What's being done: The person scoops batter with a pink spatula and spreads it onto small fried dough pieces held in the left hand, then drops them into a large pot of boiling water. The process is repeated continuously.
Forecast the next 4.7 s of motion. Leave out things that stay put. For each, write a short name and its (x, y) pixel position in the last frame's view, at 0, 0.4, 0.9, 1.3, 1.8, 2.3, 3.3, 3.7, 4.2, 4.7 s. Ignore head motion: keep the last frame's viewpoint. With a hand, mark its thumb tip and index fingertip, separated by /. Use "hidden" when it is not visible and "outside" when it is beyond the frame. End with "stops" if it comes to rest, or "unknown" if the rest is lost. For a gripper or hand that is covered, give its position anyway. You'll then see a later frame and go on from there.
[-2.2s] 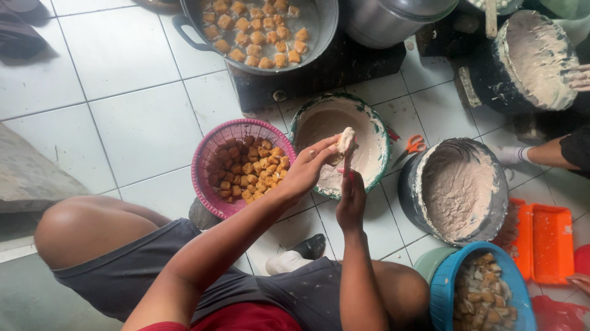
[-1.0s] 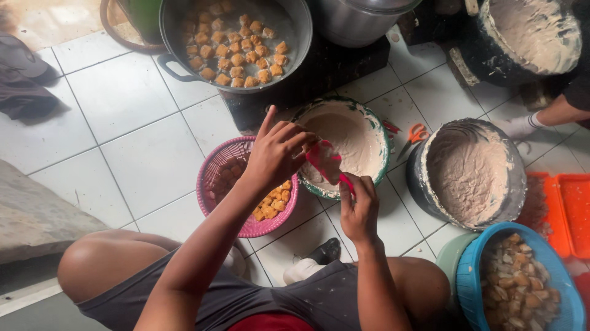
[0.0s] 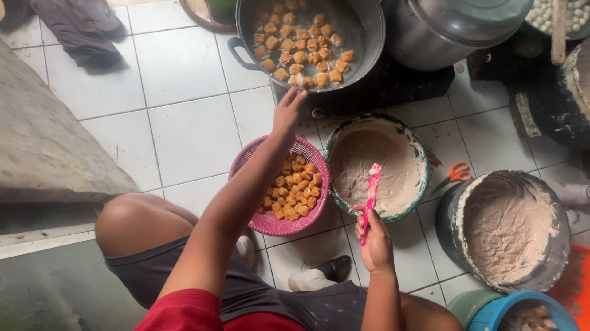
pink spatula: (372, 195) (383, 192) (353, 193) (352, 179) (373, 189) (369, 190) (385, 196) (379, 189) (395, 194) (392, 196)
small fried dough piece: hidden hidden hidden hidden hidden (340, 193) (359, 165) (375, 170) (379, 180) (359, 153)
left hand: (302, 100)/(296, 96) (277, 158)/(279, 154) (275, 189)/(275, 184) (271, 178)/(270, 174) (269, 169)/(268, 164) (345, 190)/(343, 185) (352, 164)/(349, 166) (366, 175)/(363, 166) (374, 195)/(378, 164) (357, 164)/(365, 144)
right hand: (372, 210)/(357, 207) (381, 203)/(373, 200) (362, 205)/(361, 202) (356, 195)/(353, 190) (370, 199)/(368, 196) (343, 204)/(351, 200) (387, 205)/(366, 206) (379, 208)/(371, 196) (395, 209)/(400, 198) (394, 211)/(396, 201)

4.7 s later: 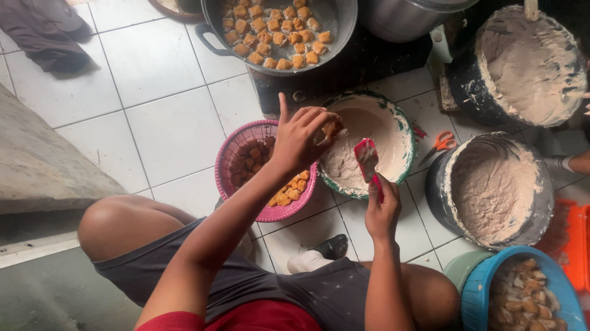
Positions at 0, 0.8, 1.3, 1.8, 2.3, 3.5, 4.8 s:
pink spatula: (370, 167) (339, 184) (361, 180) (399, 189) (365, 174) (361, 182) (354, 169)
small fried dough piece: (331, 127) (333, 138) (260, 73) hidden hidden hidden hidden
left hand: (331, 139)/(336, 116) (334, 151)/(335, 133) (271, 75)/(256, 70) (245, 162)/(244, 147) (267, 154)/(265, 146) (276, 188)/(268, 181) (329, 171)/(329, 179)
right hand: (372, 181)/(374, 171) (344, 193)/(334, 186) (362, 189)/(349, 182) (395, 183)/(386, 179) (360, 184)/(362, 179) (357, 192)/(357, 189) (340, 178)/(335, 181)

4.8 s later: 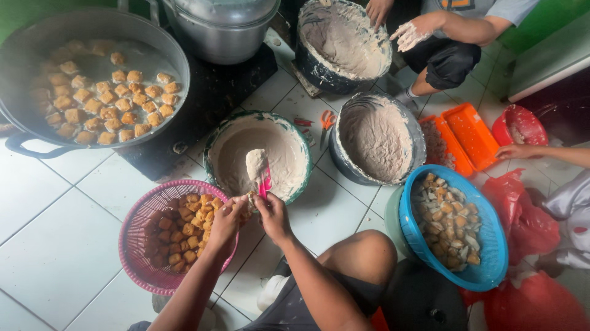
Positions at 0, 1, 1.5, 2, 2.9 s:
pink spatula: (264, 182) (274, 173) (268, 180) (276, 178) (255, 175)
small fried dough piece: (247, 202) (241, 180) (249, 167) (248, 170) (228, 175)
left hand: (243, 197)/(248, 203) (236, 175)/(240, 179) (245, 171)/(243, 160) (246, 187)/(243, 153) (230, 184)/(221, 163)
right hand: (256, 197)/(254, 202) (268, 187)/(261, 193) (270, 190)/(255, 189) (279, 188)/(277, 177) (268, 195)/(260, 192)

